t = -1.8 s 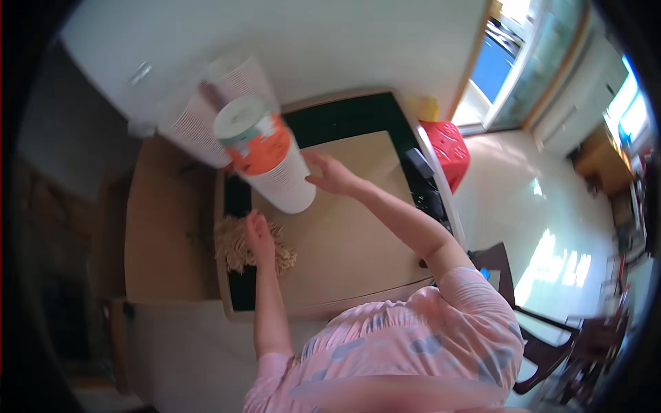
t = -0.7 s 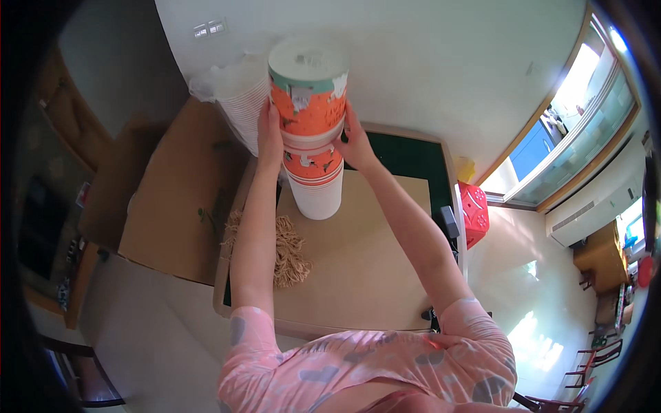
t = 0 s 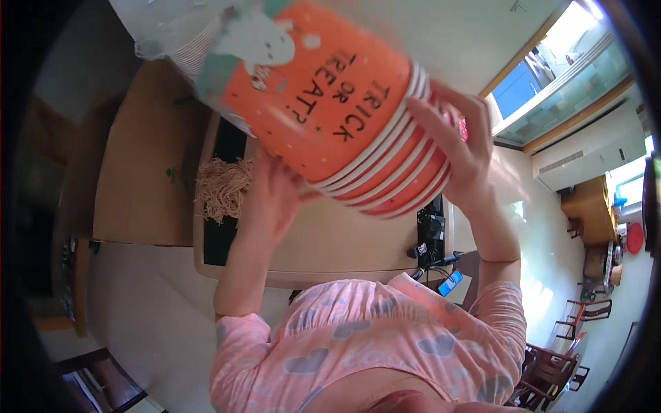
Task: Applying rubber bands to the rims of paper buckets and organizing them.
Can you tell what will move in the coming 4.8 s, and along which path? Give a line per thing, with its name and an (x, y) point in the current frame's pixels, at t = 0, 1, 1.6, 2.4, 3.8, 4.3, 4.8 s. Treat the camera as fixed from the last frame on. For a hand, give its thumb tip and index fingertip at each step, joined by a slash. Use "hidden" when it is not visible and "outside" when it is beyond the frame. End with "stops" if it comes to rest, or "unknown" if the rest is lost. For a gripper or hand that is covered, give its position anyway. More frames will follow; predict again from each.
short stack of orange paper buckets: (330, 108) (370, 225) (382, 213) (407, 184) (353, 145) (365, 137) (378, 45)
orange paper bucket with white inside: hidden hidden hidden hidden (284, 213) (291, 187) (293, 189)
orange paper bucket with white inside: hidden hidden hidden hidden (336, 178) (342, 160) (342, 160)
left hand: (256, 146)/(299, 135) (306, 234)/(308, 229) (319, 227)/(314, 220) (298, 222)/(294, 219) (246, 216)/(242, 213) (262, 197)/(256, 198) (260, 156)/(254, 152)
right hand: (420, 139)/(409, 101) (380, 190)/(380, 184) (393, 176)/(391, 166) (421, 164)/(421, 157) (370, 122)/(370, 117) (386, 117)/(386, 110) (418, 40)/(424, 31)

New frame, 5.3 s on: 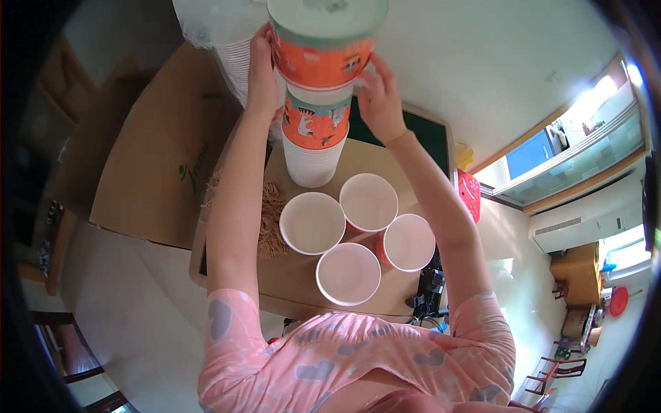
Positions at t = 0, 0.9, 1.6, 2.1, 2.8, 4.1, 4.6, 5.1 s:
short stack of orange paper buckets: (324, 41) (316, 113) stops
tan piece of string: hidden hidden (220, 197) (209, 276) (351, 311) (361, 311) (366, 309) (365, 307)
left hand: (259, 37)/(276, 26) (242, 220)/(240, 220) (214, 197)/(213, 198) (132, 273)/(122, 259) (350, 315)/(350, 316) (358, 309)/(357, 316) (362, 308)/(362, 313) (363, 306)/(362, 311)
right hand: (368, 90)/(363, 73) (385, 232)/(378, 228) (389, 282)/(385, 277) (390, 297)/(386, 294) (355, 318)/(355, 318) (367, 313)/(365, 312) stops

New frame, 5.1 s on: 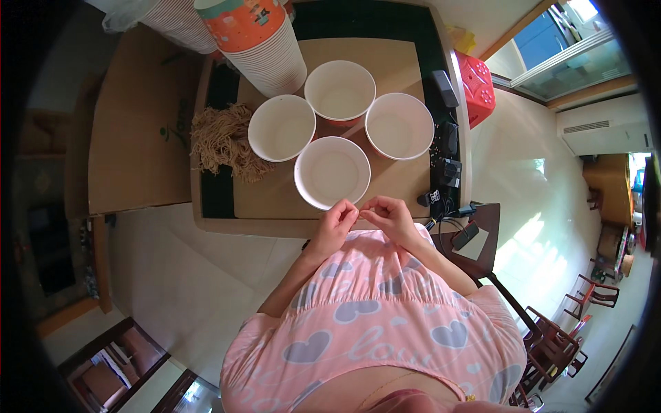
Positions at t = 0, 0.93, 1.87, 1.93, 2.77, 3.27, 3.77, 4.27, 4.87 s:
tan piece of string: (359, 212) (372, 179) (363, 182) (363, 180) (352, 181) (354, 180) (355, 183) (345, 216) (352, 200)
left hand: (356, 210)/(356, 216) (363, 183)/(366, 178) (350, 180)/(349, 179) (347, 179)/(346, 179) (345, 183)/(344, 181) (341, 184)/(339, 181) (348, 187)/(345, 189) (356, 187)/(358, 191) (351, 187)/(349, 189)
right hand: (365, 213)/(364, 212) (374, 178)/(373, 179) (376, 183)/(377, 184) (375, 184)/(378, 183) (361, 185)/(363, 184) (365, 183)/(366, 181) (365, 182)/(365, 177) (351, 220)/(344, 211) (354, 189)/(358, 185)

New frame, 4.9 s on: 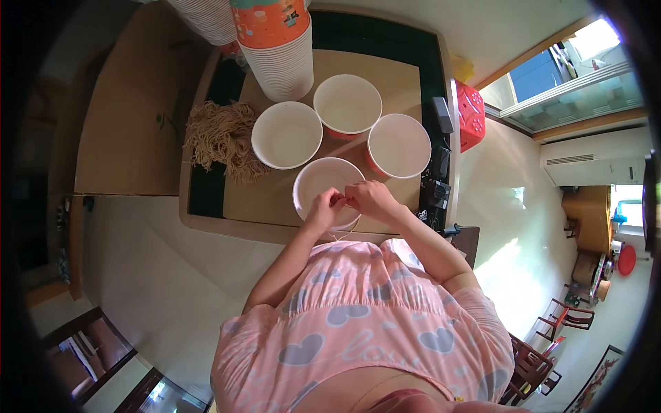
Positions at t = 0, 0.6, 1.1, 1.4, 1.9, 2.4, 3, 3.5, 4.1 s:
tan piece of string: (345, 212) (347, 206) (349, 205) (351, 205) (351, 203) (352, 198) (356, 200) (352, 201) (357, 199)
right hand: (349, 201)/(353, 198) (350, 191)/(352, 190) (357, 196)/(359, 193) (358, 202)/(359, 200) stops

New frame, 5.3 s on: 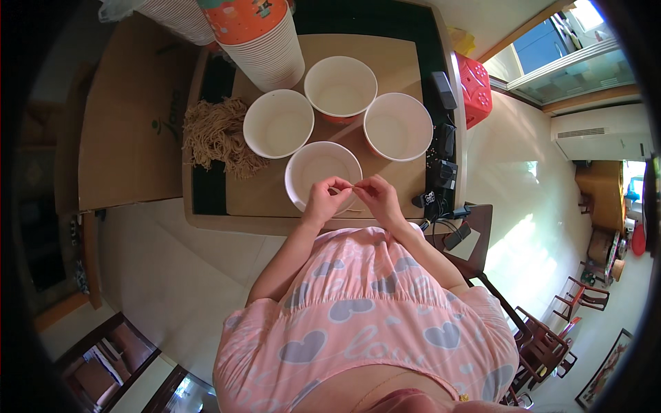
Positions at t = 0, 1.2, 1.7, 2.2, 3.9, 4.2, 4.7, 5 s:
tan piece of string: (352, 188) (347, 190) (343, 192) (341, 192) (338, 192) (339, 194) (340, 195) (358, 213)
left hand: (350, 190)/(349, 187) (340, 191)/(339, 189) (336, 194)/(334, 191) (336, 194)/(335, 191) (332, 192)/(330, 191) (337, 195)/(336, 192) (334, 198)/(332, 196) (353, 221)/(352, 221)
right hand: (356, 191)/(358, 187) (354, 195)/(356, 182) (351, 193)/(351, 190) (349, 196)/(346, 192) (348, 199)/(345, 193) (347, 197)/(346, 190) (349, 197)/(350, 193) (359, 206)/(359, 202)

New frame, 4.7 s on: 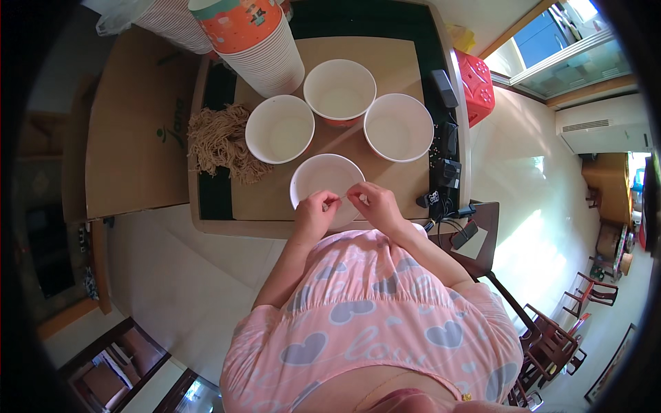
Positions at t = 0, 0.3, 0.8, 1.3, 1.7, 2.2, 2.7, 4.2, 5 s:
orange paper bucket with white inside: (327, 190) (326, 190) (327, 192) (326, 191) (326, 197) (345, 201) (332, 184) (332, 184) (331, 179)
tan piece of string: (343, 197) (360, 215) (369, 226) (370, 230) (366, 224) (319, 191) (314, 179) (365, 220) (344, 209)
left hand: (337, 201)/(335, 199) (356, 223)/(355, 223) (372, 252)/(371, 252) (374, 246)/(376, 245) (375, 251)/(376, 250) (289, 202)/(300, 210) (299, 207)/(304, 207) (360, 208)/(356, 228) (353, 221)/(359, 207)
right hand: (352, 199)/(353, 196) (361, 208)/(361, 204) (366, 209)/(367, 205) (368, 211)/(367, 208) (369, 198)/(370, 185) (340, 165)/(326, 161) (336, 242)/(325, 230) (378, 220)/(380, 216) (366, 246)/(365, 246)

